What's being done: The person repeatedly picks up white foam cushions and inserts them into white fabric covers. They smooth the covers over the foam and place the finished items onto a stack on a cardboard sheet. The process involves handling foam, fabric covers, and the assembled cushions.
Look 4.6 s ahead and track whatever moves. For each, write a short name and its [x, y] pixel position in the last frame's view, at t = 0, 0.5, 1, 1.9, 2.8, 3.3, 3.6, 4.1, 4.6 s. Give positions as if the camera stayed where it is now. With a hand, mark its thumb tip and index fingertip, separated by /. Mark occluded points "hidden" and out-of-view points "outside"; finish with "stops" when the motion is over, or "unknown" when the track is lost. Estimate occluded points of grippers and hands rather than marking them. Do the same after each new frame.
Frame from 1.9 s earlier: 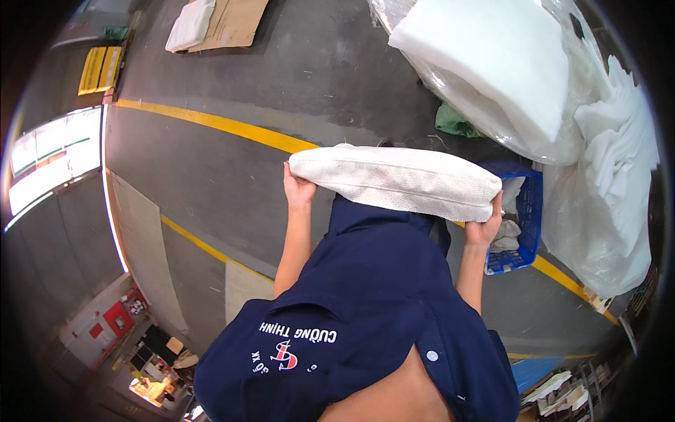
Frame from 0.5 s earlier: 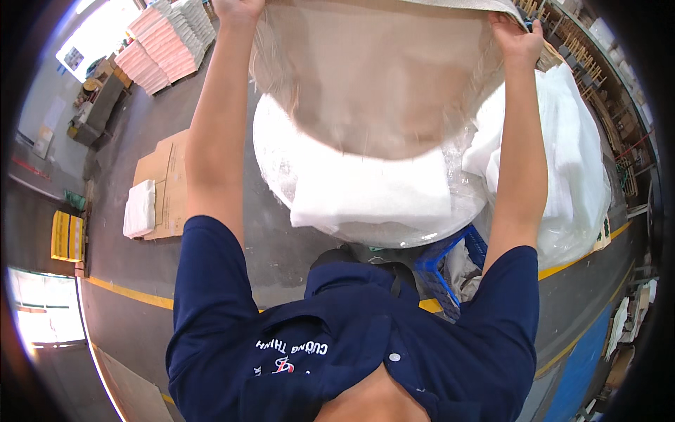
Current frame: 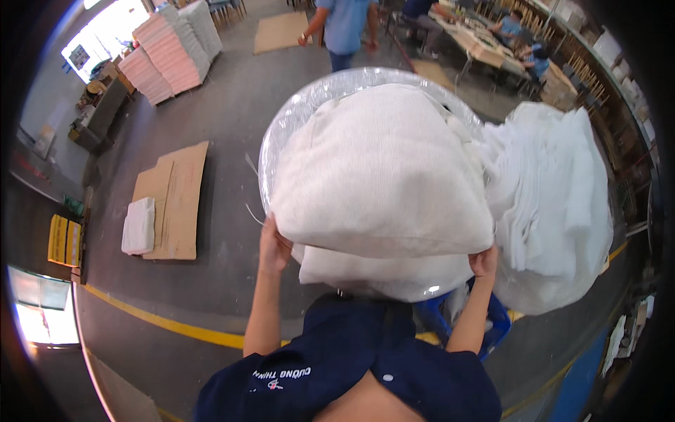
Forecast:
white fabric cushion cover: [382, 174] [377, 219] [373, 219] [376, 202] [372, 219] stops
left hand: [271, 213]/[285, 203] [298, 268]/[301, 273] [280, 227]/[281, 227] [328, 138]/[326, 144] [323, 153]/[317, 155] [315, 165]/[308, 172] [309, 165]/[306, 175] [305, 171]/[299, 178] [309, 239]/[300, 241]
right hand: [489, 231]/[480, 224] [456, 265]/[454, 261] [460, 221]/[461, 222] [430, 146]/[430, 149] [416, 156]/[419, 156] [427, 172]/[430, 179] [436, 175]/[437, 180] [439, 177]/[443, 181] [445, 236]/[448, 240]

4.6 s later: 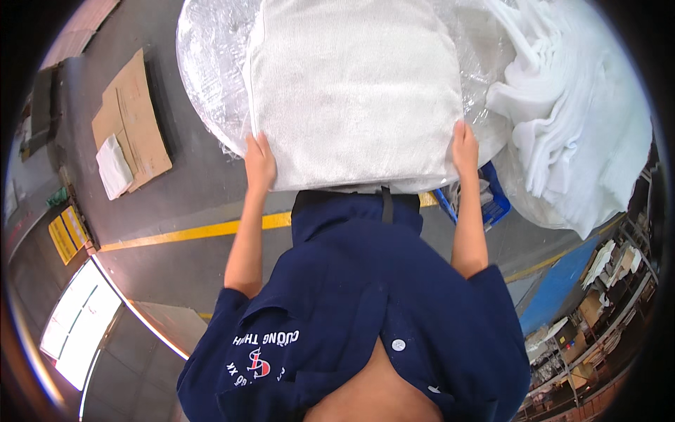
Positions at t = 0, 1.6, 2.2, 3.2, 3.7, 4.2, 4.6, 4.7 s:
white fabric cushion cover: [356, 93] [360, 80] [354, 84] [360, 89] [367, 87] [353, 74] stops
left hand: [265, 136]/[258, 135] outside outside [253, 161]/[267, 152] [228, 179]/[240, 159] [243, 175]/[249, 177] [268, 168]/[267, 162] [270, 168]/[272, 159]
right hand: [456, 123]/[460, 124] outside outside [464, 148]/[451, 142] [497, 166]/[483, 145] [478, 159]/[471, 145] [461, 152]/[455, 141] [456, 152]/[450, 141]

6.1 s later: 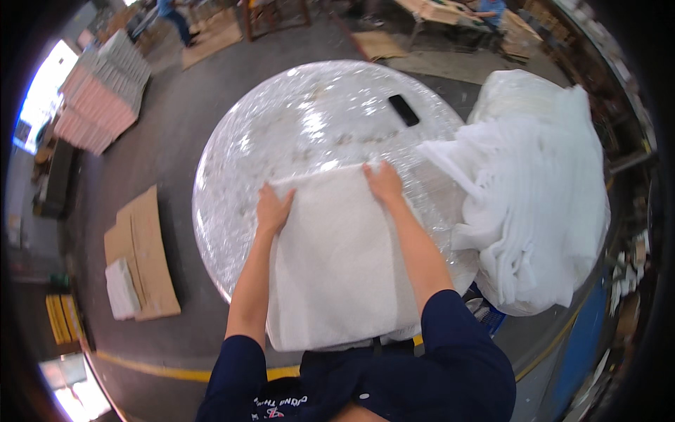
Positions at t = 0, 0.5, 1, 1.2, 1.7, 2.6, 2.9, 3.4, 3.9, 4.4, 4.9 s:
white fabric cushion cover: [337, 258] [345, 259] [353, 293] [340, 325] [288, 404] [150, 320] [108, 240] [92, 169] [85, 133] [71, 160] [66, 216]
left hand: [294, 190]/[264, 179] [252, 229]/[248, 224] [254, 266]/[273, 265] [243, 303]/[261, 297] [238, 411]/[246, 397] [140, 331]/[147, 322] [104, 263]/[111, 257] [91, 197]/[97, 193] [85, 158]/[90, 155] [85, 192]/[87, 191] [83, 224]/[91, 225]
right hand: [364, 166]/[385, 159] [413, 207]/[418, 202] [426, 248]/[407, 250] [411, 276]/[392, 275] [378, 331]/[362, 327] [211, 258]/[216, 253] [159, 181]/[174, 186] [120, 116]/[133, 120] unknown

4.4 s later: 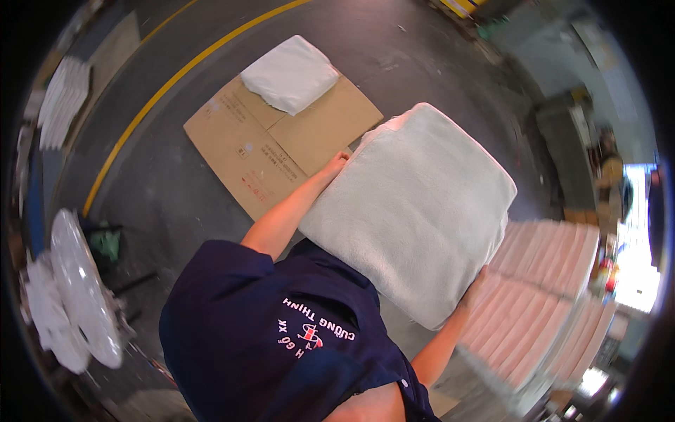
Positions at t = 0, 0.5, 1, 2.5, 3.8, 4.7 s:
white fabric cushion cover: [413, 213] [394, 80] [355, 111] [243, 89] stops
left hand: [353, 160]/[359, 163] [338, 100]/[332, 113] [332, 143]/[325, 158] [433, 263]/[438, 266] [132, 282]/[136, 280] [59, 167]/[61, 172]
right hand: [488, 265]/[476, 260] [458, 89]/[447, 99] [383, 98]/[384, 108] [424, 151]/[426, 156] [131, 195]/[135, 198] [79, 142]/[83, 139]

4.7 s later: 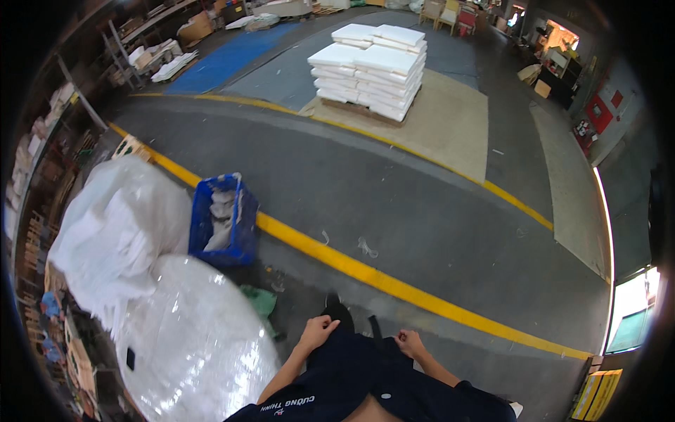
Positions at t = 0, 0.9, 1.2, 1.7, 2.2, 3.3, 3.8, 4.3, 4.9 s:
white notched foam cushion with wooden base: [386, 59] [386, 59] [386, 59] [386, 59] [388, 59] [389, 21] [343, 76] [334, 137] [244, 285]
left hand: [340, 320]/[331, 323] [357, 111]/[361, 110] [361, 80]/[362, 80] [354, 61]/[354, 62] [346, 55]/[346, 56] [392, 54]/[394, 63] [371, 98]/[367, 110] [368, 167]/[360, 185] [310, 315]/[317, 312]
right hand: [396, 336]/[400, 338] [370, 108]/[366, 108] [375, 77]/[374, 79] [383, 64]/[383, 68] [387, 68]/[385, 73] [364, 29]/[375, 32] [323, 49]/[327, 51] [295, 86]/[285, 97] [191, 259]/[194, 264]

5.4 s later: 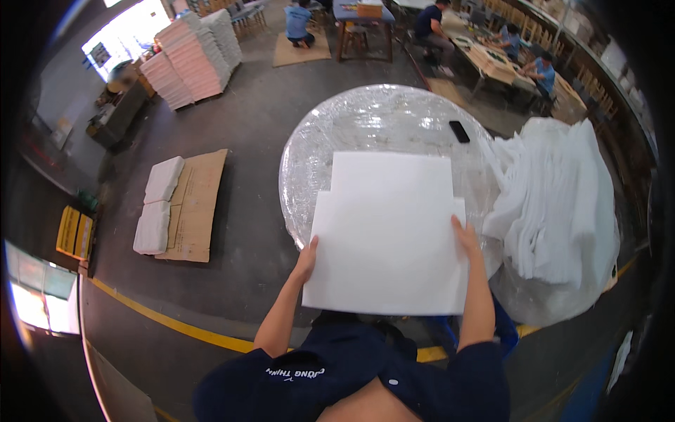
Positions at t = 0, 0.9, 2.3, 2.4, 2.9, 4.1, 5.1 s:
thin white batting sheet: [585, 179] [585, 179] [585, 179] [585, 179] [594, 199] [638, 300] [521, 351]
left hand: [316, 234]/[325, 241] [339, 234]/[319, 225] [403, 282]/[390, 243] [402, 285]/[389, 245] [402, 283]/[390, 244] [568, 243]/[579, 236] [553, 344]/[555, 338]
right hand: [451, 215]/[454, 216] [377, 387]/[371, 390] [584, 264]/[588, 261] [596, 239]/[599, 234] [606, 228]/[602, 230] unknown

